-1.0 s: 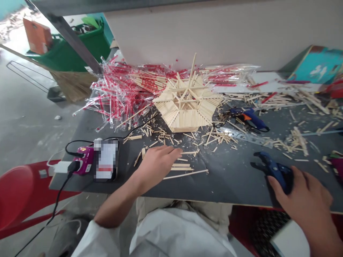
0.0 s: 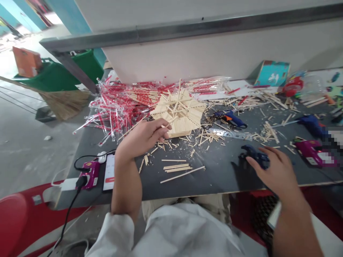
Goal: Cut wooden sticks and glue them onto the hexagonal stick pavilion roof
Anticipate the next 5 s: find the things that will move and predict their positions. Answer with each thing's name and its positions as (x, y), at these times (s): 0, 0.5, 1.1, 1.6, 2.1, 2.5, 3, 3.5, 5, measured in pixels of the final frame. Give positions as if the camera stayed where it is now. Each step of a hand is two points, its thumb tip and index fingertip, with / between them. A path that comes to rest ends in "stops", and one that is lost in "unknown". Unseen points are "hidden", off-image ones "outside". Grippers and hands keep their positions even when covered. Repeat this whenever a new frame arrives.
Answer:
blue cutting pliers: (256, 156) (258, 161) (206, 167) (202, 164) (201, 160) (200, 160) (201, 160) (201, 160) (199, 158)
short wooden stick: (165, 128) (179, 140) (192, 153) (192, 151) stops
left hand: (167, 129)/(170, 132) (182, 147)/(183, 147) (193, 155)/(193, 152) (193, 155)/(193, 145) (193, 154)/(192, 143) (193, 154)/(192, 143) (193, 153)/(194, 143) (193, 153)/(193, 143) (191, 153)/(194, 160)
right hand: (251, 157)/(259, 148) (266, 173)/(270, 164) (214, 174)/(204, 168) (211, 174)/(201, 166) (208, 173)/(201, 166) (208, 172)/(200, 166) (208, 171)/(199, 171) (208, 171)/(200, 175) (205, 170)/(200, 176)

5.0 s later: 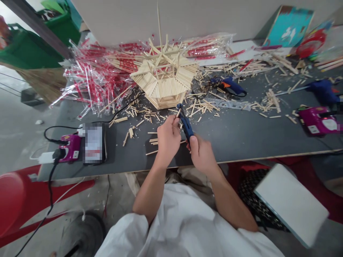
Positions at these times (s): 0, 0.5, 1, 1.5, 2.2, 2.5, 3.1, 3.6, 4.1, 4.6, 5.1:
blue cutting pliers: (186, 125) (184, 126) (185, 126) (185, 126) (185, 127) (184, 126) (182, 125) (199, 120) (240, 125) (241, 131) (245, 130)
short wooden stick: (177, 115) (175, 115) (176, 115) (176, 114) (176, 114) (175, 114) (174, 114) (177, 116) (172, 122) (135, 148) hidden
left hand: (176, 119)/(180, 127) (173, 119)/(177, 128) (174, 118)/(177, 126) (175, 115)/(177, 126) (175, 115)/(177, 126) (174, 114)/(175, 128) (173, 115)/(174, 127) (178, 115)/(179, 129) (171, 123)/(175, 127) (145, 144)/(147, 146) (150, 132)/(148, 142)
right hand: (191, 136)/(187, 145) (189, 136)/(187, 145) (190, 136)/(188, 145) (191, 137)/(188, 146) (190, 136)/(187, 146) (189, 136)/(187, 146) (189, 136)/(187, 146) (207, 132)/(202, 141) (241, 137)/(247, 136) (245, 141)/(259, 133) (247, 138)/(261, 124)

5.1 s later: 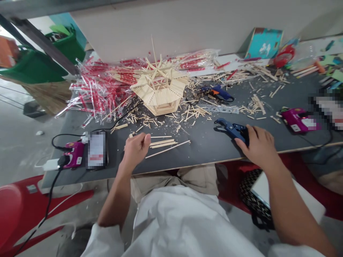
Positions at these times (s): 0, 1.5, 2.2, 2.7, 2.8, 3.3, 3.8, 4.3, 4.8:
short wooden stick: hidden hidden (164, 127) (166, 129) (166, 128) (162, 125) (157, 131) hidden hidden
short wooden stick: (161, 137) (161, 137) (161, 137) (161, 137) (161, 137) (161, 137) (161, 137) (152, 138) (165, 135)
left hand: (149, 136)/(148, 145) (152, 122)/(146, 133) (163, 128)/(163, 132) (163, 131)/(164, 133) (163, 131)/(164, 133) (159, 128)/(161, 129) (157, 131)/(160, 131) (159, 131)/(160, 131) (167, 132)/(168, 133)
right hand: (237, 138)/(248, 125) (207, 136)/(205, 131) (165, 129)/(166, 126) (169, 128)/(169, 130) (170, 128)/(167, 130) (176, 126)/(173, 127) (169, 136)/(169, 136) (170, 132)/(171, 133) (178, 126)/(178, 124)

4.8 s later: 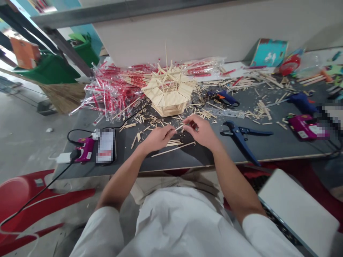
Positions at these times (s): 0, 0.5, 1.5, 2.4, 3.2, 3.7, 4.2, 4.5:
blue cutting pliers: (240, 136) (240, 137) (204, 138) (190, 135) stops
short wooden stick: (178, 128) (172, 143) (195, 130) (183, 126) (178, 128) (178, 126) (187, 123) (189, 123)
left hand: (174, 131)/(175, 133) (173, 137)/(173, 141) (187, 131)/(191, 135) (183, 128)/(182, 124) (182, 128)/(183, 123) (182, 127)/(184, 124) stops
right hand: (185, 126)/(185, 124) (240, 147)/(251, 127) (210, 145)/(201, 144) (198, 146)/(190, 137) (197, 145)/(188, 139) (195, 145)/(188, 138) (198, 146)/(190, 148) (197, 146)/(188, 145)

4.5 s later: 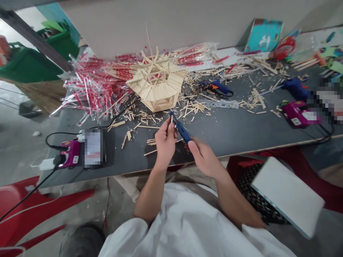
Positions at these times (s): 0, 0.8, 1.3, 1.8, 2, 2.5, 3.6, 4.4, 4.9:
blue cutting pliers: (182, 131) (182, 131) (182, 130) (182, 129) (182, 129) (182, 129) (184, 125) (221, 119) (225, 122)
short wooden stick: (171, 121) (172, 121) (172, 121) (172, 120) (172, 121) (173, 121) (174, 118) (163, 125) (152, 118)
left hand: (175, 123)/(176, 119) (175, 123)/(176, 118) (175, 122)/(178, 120) (173, 122)/(175, 133) (171, 122)/(174, 133) (173, 122)/(175, 133) (173, 121)/(177, 130) (163, 126)/(169, 129) (150, 119)/(154, 118)
right hand: (190, 143)/(181, 142) (189, 142)/(182, 140) (189, 142)/(187, 149) (188, 140)/(187, 147) (188, 140)/(187, 147) (188, 140)/(187, 146) (190, 138)/(190, 143) (218, 129)/(232, 122) (195, 115)/(192, 114)

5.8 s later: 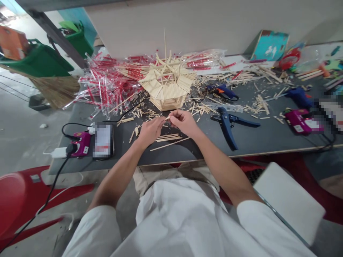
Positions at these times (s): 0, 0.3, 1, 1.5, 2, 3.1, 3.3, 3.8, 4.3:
short wooden stick: (167, 119) (166, 118) (164, 116) (156, 113) (157, 120) (161, 125) (162, 125) (160, 128) hidden
left hand: (162, 122)/(166, 119) (163, 122)/(166, 120) (163, 118)/(164, 120) (156, 112)/(160, 116) (158, 114)/(161, 118) (159, 122)/(162, 124) (158, 124)/(162, 123) (161, 128)/(162, 128) (168, 136)/(168, 138)
right hand: (169, 117)/(169, 118) (168, 117)/(170, 118) (167, 120)/(169, 121) (168, 124)/(169, 124) (163, 124)/(163, 114) (185, 108)/(186, 108) (188, 109)/(190, 102) (182, 112)/(180, 111) (222, 131)/(238, 113)

